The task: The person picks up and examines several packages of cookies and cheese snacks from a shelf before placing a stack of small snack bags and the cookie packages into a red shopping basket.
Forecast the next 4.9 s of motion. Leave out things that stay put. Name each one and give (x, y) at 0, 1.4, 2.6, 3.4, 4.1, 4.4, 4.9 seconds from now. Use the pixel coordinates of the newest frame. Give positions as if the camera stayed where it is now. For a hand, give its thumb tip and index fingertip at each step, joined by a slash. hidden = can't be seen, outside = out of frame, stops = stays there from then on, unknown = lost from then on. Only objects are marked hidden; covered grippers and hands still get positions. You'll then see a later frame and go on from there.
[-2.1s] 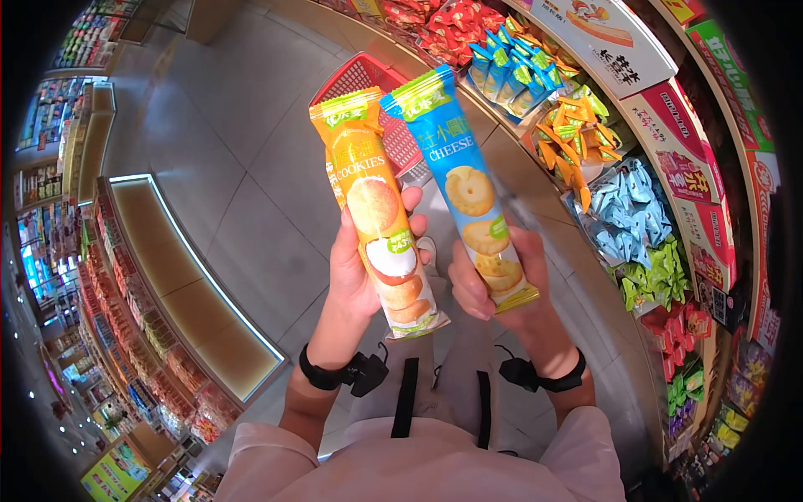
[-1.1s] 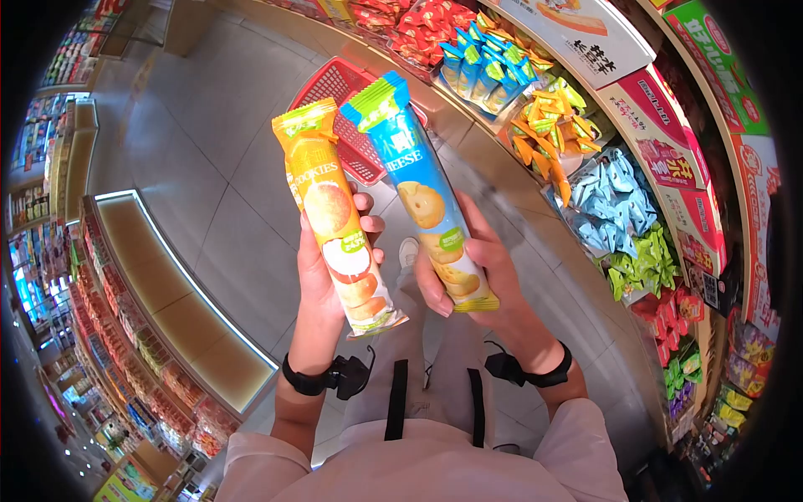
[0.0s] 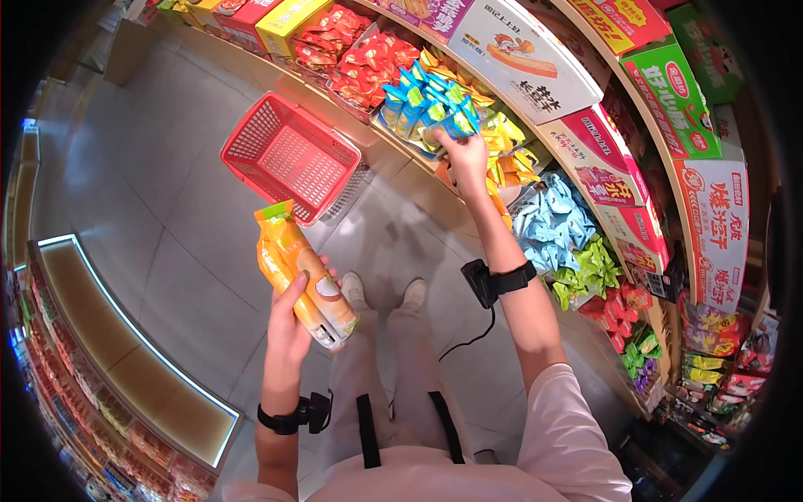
pair of orange cookie packs: (304, 276) (413, 265) (271, 252) (262, 246) (330, 267) (356, 317) (351, 373)
blue cheese biscuit pack: (452, 129) (388, 126) stops
orange cookie pack: hidden (509, 197) (367, 244) (334, 225) (417, 282) (402, 293) (426, 324)
red shopping basket: (291, 158) (291, 158) (291, 158) (295, 169) (372, 233) (373, 245) (373, 245)
left hand: (299, 272)/(309, 253) (420, 261)/(421, 244) (280, 246)/(279, 241) (270, 242)/(269, 238) (338, 269)/(341, 262) (356, 334)/(370, 303) (362, 398)/(356, 338)
right hand: (438, 136)/(449, 132) (514, 226)/(525, 214) (355, 211)/(361, 214) (334, 203)/(348, 202) (421, 259)/(424, 261) (411, 263)/(409, 249) (422, 327)/(402, 280)

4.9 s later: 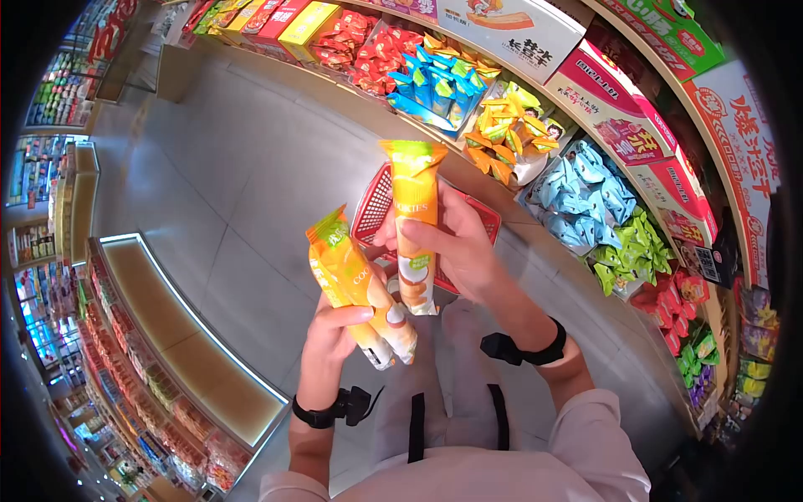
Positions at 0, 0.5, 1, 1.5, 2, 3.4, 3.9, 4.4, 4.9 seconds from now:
pair of orange cookie packs: (359, 289) (332, 298) (323, 304) (321, 294) (285, 295) (255, 314) (239, 325) (304, 296) (400, 290)
orange cookie pack: (415, 226) (368, 232) (340, 235) (350, 241) (334, 238) (335, 285) (321, 296) (337, 249) (422, 258)
left hand: (365, 311)/(369, 259) (338, 314)/(348, 271) (321, 322)/(344, 280) (322, 299)/(333, 269) (288, 302)/(295, 264) (222, 319)/(246, 277) (232, 344)/(243, 293) (301, 290)/(308, 258) (412, 288)/(410, 267)
right hand: (405, 221)/(396, 191) (376, 210)/(365, 194) (349, 229)/(344, 200) (342, 237)/(346, 193) (336, 265)/(330, 212) (383, 290)/(346, 264) (373, 317)/(345, 266) (366, 294)/(360, 248) (436, 296)/(443, 267)

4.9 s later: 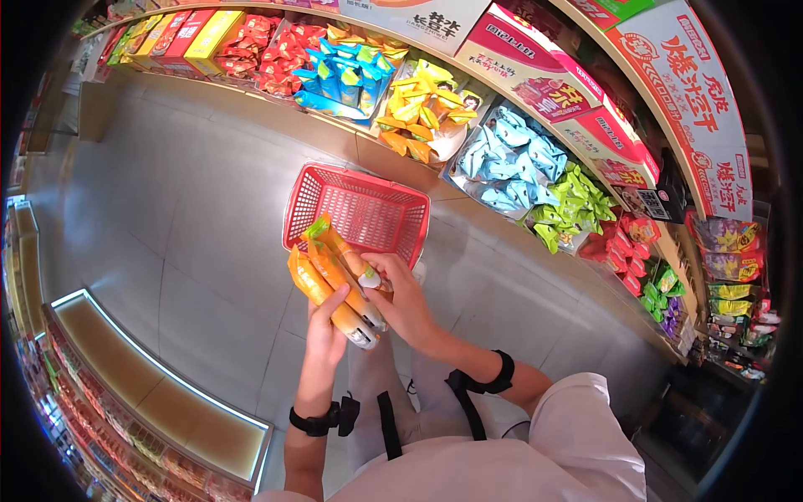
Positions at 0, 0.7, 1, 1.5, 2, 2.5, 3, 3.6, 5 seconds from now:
pair of orange cookie packs: (331, 292) (337, 266) (324, 266) (310, 274) (276, 298) (277, 304) (284, 288) (283, 291) (281, 300)
orange cookie pack: (346, 255) (356, 247) (342, 247) (328, 255) (291, 276) (294, 282) (301, 268) (300, 274) (287, 287)
display box of orange cookie packs: (423, 115) (423, 115) (423, 115) (411, 124) (418, 126) (414, 130) (414, 135) (417, 133) (340, 215)
left hand: (343, 288)/(337, 266) (337, 262)/(334, 244) (323, 262)/(322, 247) (315, 269)/(311, 248) (277, 293)/(275, 269) (280, 297)/(280, 275) (285, 280)/(284, 266) (285, 285)/(285, 267) (283, 298)/(276, 282)
right hand: (369, 291)/(370, 259) (447, 208)/(438, 205) (436, 191)/(424, 193) (433, 158)/(421, 155) (421, 164)/(416, 156) (426, 167)/(421, 164) (420, 185)/(420, 179) (430, 155)/(426, 152) (363, 223)/(358, 223)

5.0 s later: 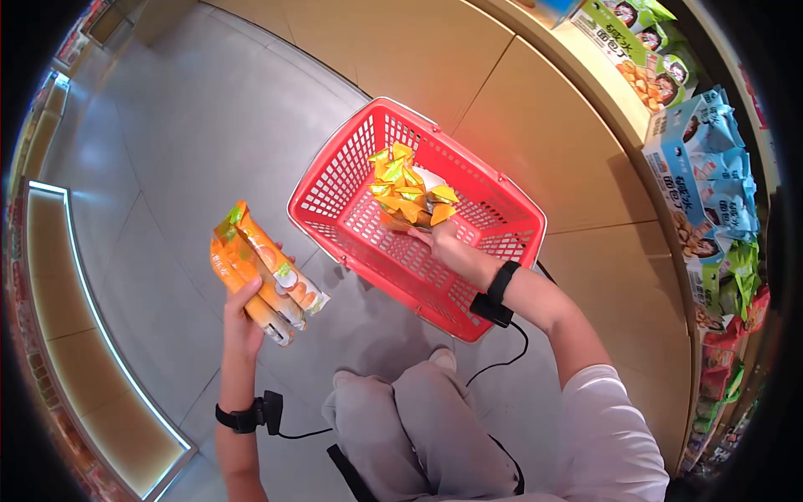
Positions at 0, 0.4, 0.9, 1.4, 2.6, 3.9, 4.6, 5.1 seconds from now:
pair of orange cookie packs: (253, 284) (250, 273) (274, 242) (162, 362) (219, 160) (454, 222) (464, 229) (455, 231)
orange cookie pack: (277, 260) (273, 254) (306, 225) (245, 321) (270, 162) (467, 232) (464, 239) (464, 239)
display box of orange cookie packs: (412, 191) (394, 194) (414, 171) stops
left hand: (259, 279)/(260, 242) (253, 271)/(257, 236) (282, 240)/(285, 211) (111, 364)/(173, 242) (243, 115)/(263, 98) (479, 215)/(478, 220) (479, 220)/(469, 217) (413, 161)/(416, 157)
right hand: (442, 216)/(431, 216) (416, 207)/(410, 209) (413, 239)/(408, 242) (488, 493)/(500, 472) outside (471, 198)/(455, 212) (478, 199)/(479, 203) (437, 179)/(440, 171)

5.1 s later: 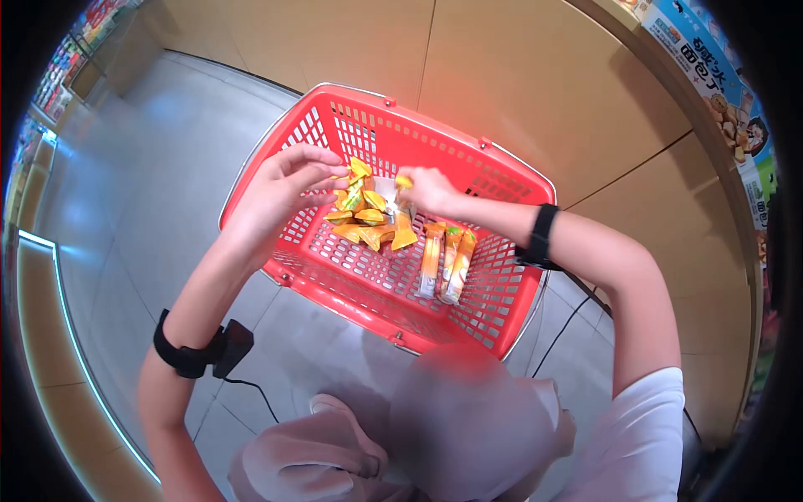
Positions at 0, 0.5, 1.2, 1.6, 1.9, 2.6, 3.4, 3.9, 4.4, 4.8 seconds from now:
orange cookie pack: (403, 195) (400, 191) (354, 189) (357, 188) (363, 224) (389, 186) (362, 150) (342, 175) (339, 166) (359, 182)
left hand: (330, 166)/(337, 161) (438, 197)/(432, 171) (333, 155)/(388, 175) (343, 168)/(389, 174) (326, 168)/(406, 219) (366, 178)/(417, 196) (299, 157)/(337, 145) (262, 164)/(272, 149) (250, 157)/(261, 136) (299, 165)/(285, 139)
right hand: (399, 196)/(400, 184) (410, 101)/(408, 143) (387, 93)/(368, 140) (408, 95)/(372, 137) (378, 121)/(377, 171) (411, 86)/(405, 132) (361, 176)/(352, 144) (352, 213)/(348, 163) (364, 202)/(352, 153) (383, 186)/(359, 162)

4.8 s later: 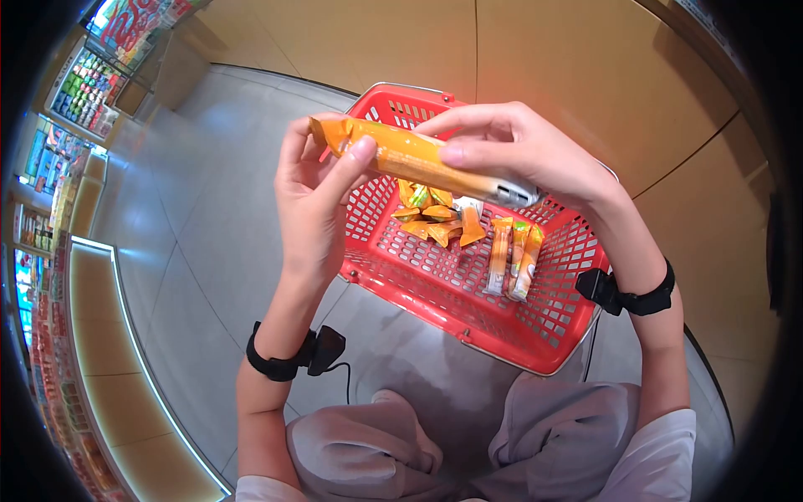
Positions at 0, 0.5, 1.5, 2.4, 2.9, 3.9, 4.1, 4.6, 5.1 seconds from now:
orange cookie pack: (424, 161) (396, 130) (367, 193) (380, 221) (380, 220) (401, 237) (389, 230) (361, 209) (346, 199)
orange cookie pack: hidden hidden (454, 175) (397, 172) (423, 211) (432, 255) (428, 218) (387, 164) (349, 160)
left hand: (363, 143)/(347, 121) (327, 124)/(338, 115) (385, 152)/(381, 148) (368, 170)/(395, 147) (386, 173)/(429, 154) (384, 191)/(453, 196) (379, 161)/(439, 163) (329, 141)/(363, 126) (335, 144)/(339, 132)
right hand: (448, 162)/(423, 144) (450, 137)/(424, 114) (447, 143)/(461, 153) (406, 169)/(417, 139) (436, 98)/(434, 108) (423, 115)/(456, 142) (436, 102)/(440, 135) (428, 169)/(422, 173) (456, 191)/(449, 181)

